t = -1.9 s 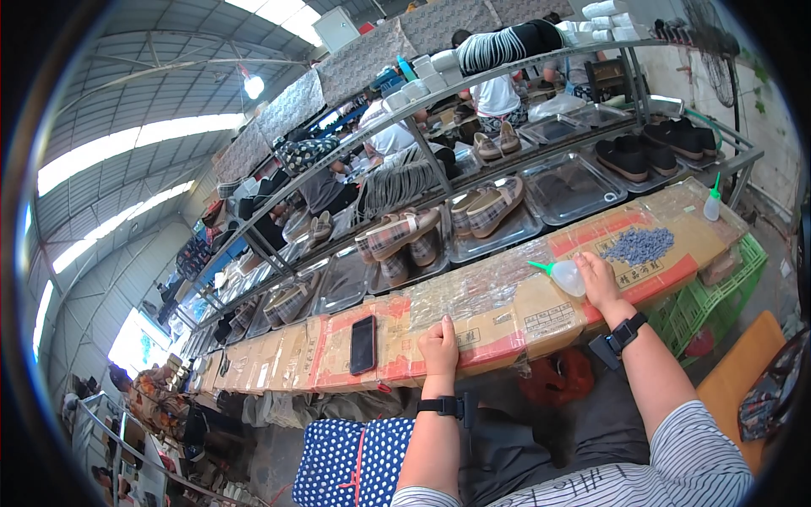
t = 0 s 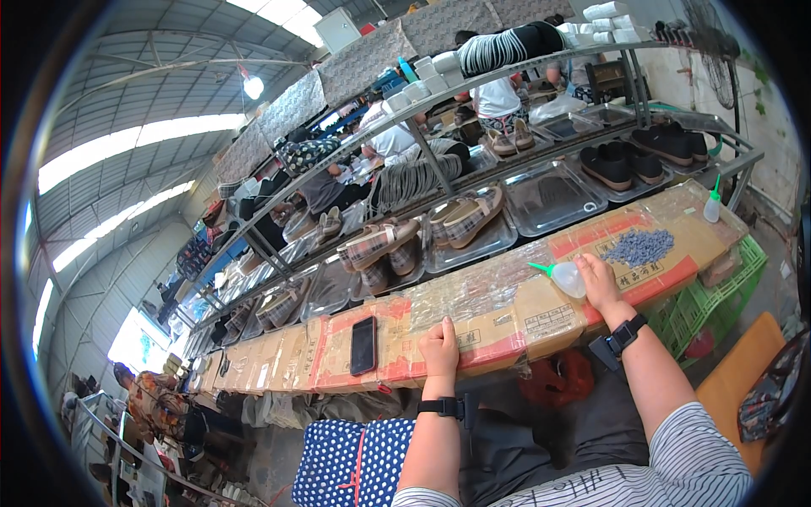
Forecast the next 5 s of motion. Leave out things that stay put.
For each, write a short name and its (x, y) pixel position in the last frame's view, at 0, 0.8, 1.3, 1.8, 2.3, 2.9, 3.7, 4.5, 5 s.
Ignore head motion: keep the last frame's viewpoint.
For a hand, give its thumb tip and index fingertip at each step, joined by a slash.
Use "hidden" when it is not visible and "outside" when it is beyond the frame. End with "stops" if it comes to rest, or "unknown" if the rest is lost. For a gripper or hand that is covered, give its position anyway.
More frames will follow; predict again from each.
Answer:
pair of black slip-on shoes: (621, 165) (621, 165) (621, 165) (621, 165) (621, 165) (621, 165) (561, 171) (427, 305) (463, 312)
left hand: (446, 317)/(451, 339) (446, 318)/(452, 338) (446, 317)/(453, 338) (446, 317)/(453, 338) (447, 318)/(450, 339) (451, 323)/(455, 343) (460, 327)/(459, 346) (466, 322)/(466, 332) (479, 330)/(473, 340)

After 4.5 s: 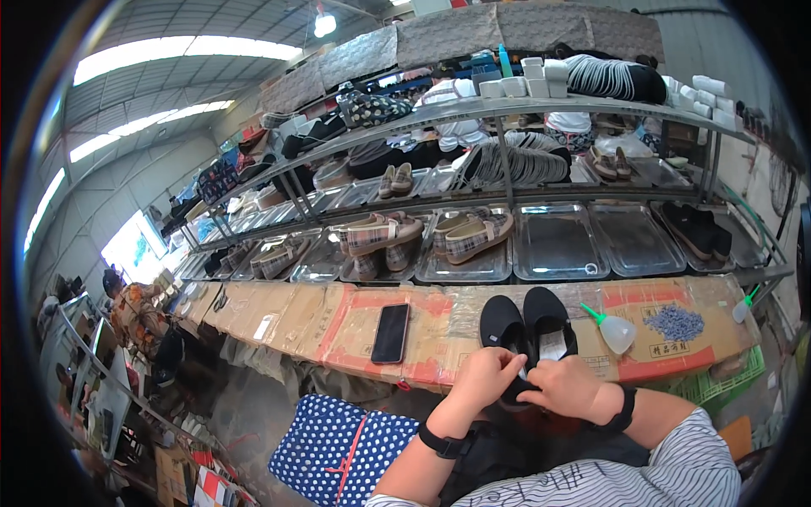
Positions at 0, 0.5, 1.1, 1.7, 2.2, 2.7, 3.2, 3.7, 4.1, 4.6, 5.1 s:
clear glue bottle with green nozzle: (615, 332) (615, 332) (614, 327) (625, 322) (637, 316) (637, 320) (654, 307) (654, 307) (654, 307) (654, 307) (657, 301)
pair of black slip-on shoes: (527, 336) (531, 341) (475, 376) (484, 358) (565, 232) stops
pair of black slip-on shoes: (694, 231) (694, 231) (694, 231) (694, 231) (694, 231) (694, 231) (694, 231) (671, 233) (644, 228) (581, 319) (566, 332)
left hand: (519, 347)/(511, 356) (519, 355)/(507, 363) (458, 391)/(468, 382) (469, 368)/(482, 358) (505, 227)/(501, 218) (498, 341)/(501, 337) (507, 345)/(510, 341) (515, 345)/(518, 341) (521, 341)/(525, 338) (539, 329)/(538, 339) (552, 342)/(546, 350)
right hand: (525, 398)/(540, 383) (570, 376)/(571, 368) (608, 347)/(625, 316) (617, 341)/(632, 315) (629, 331)/(642, 314) (621, 343)/(640, 318) (682, 252)/(683, 234) (691, 258)/(695, 244) (648, 231)/(656, 220) (579, 367)/(586, 354) (634, 329)/(641, 313)

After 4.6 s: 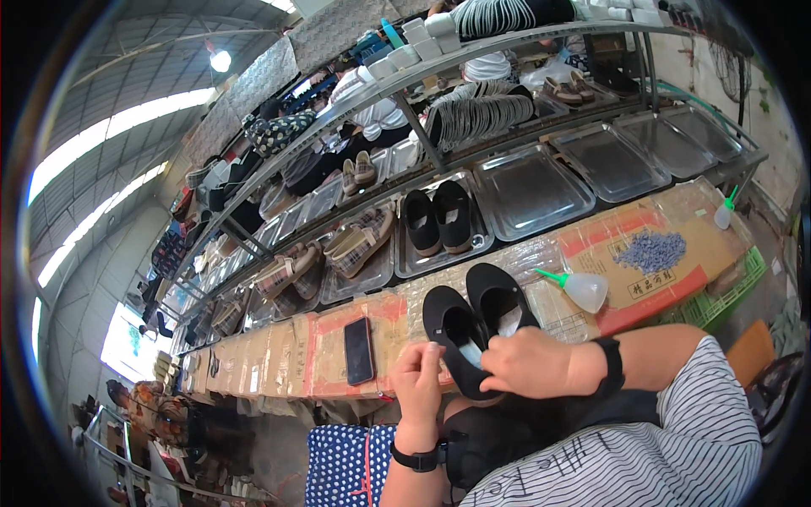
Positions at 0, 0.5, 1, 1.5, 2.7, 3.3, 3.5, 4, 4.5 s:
clear glue bottle with green nozzle: (583, 290) (584, 284) (582, 289) (553, 338) (552, 338) (538, 360) (534, 361) (530, 357) (571, 275)
left hand: (433, 345)/(439, 354) (467, 347)/(465, 355) unknown
right hand: (489, 385)/(500, 365) (571, 312)/(575, 293) (581, 309)/(590, 270) (554, 367)/(556, 317) (551, 355)/(549, 312) (540, 380)/(530, 332) (535, 382)/(522, 336) (529, 371)/(516, 335) (574, 286)/(582, 250)

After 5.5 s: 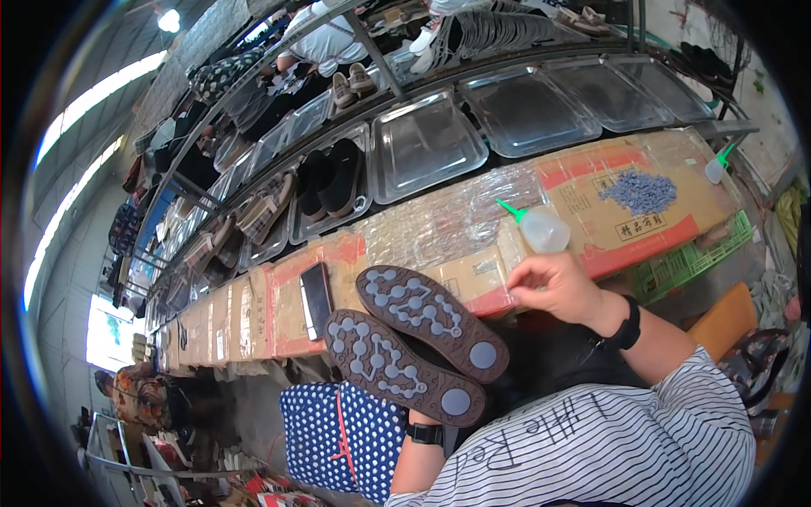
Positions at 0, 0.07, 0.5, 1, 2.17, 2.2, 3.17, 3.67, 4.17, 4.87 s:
pair of black slip-on shoes: hidden hidden hidden hidden hidden hidden hidden hidden (485, 269) (433, 133)
right hand: (514, 293)/(509, 287) (494, 308)/(488, 304) (462, 330)/(460, 325) (489, 336)/(472, 328) (608, 195)/(611, 193) (609, 193)/(612, 191) (465, 367)/(458, 361) (510, 360)/(487, 355) (619, 209)/(614, 204) (610, 214)/(610, 210)

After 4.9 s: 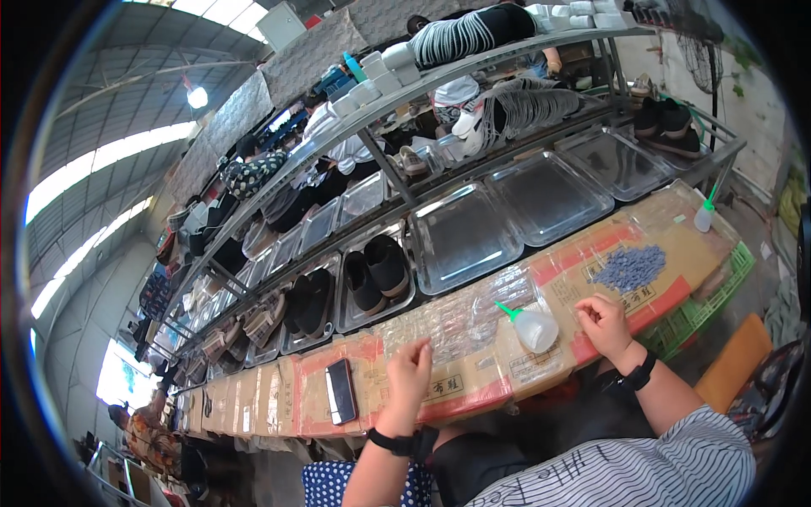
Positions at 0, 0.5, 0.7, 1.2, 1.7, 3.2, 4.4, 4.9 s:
pair of black slip-on shoes: (663, 120) (663, 120) (663, 120) (663, 120) (663, 120) (663, 120) (663, 120) (639, 116)
left hand: (424, 344)/(425, 338) (433, 373)/(435, 369) (437, 373)/(439, 369) (443, 371)/(444, 368) (446, 368)/(448, 366) (452, 365)/(454, 362) (465, 373)/(466, 372) (469, 378)/(470, 377)
right hand: (583, 314)/(582, 311) (576, 317)/(585, 315) (577, 317)/(586, 314) (578, 316)/(587, 314) (580, 314)/(589, 312) (585, 309)/(593, 306) (636, 128)/(636, 116) (624, 140)/(629, 134)

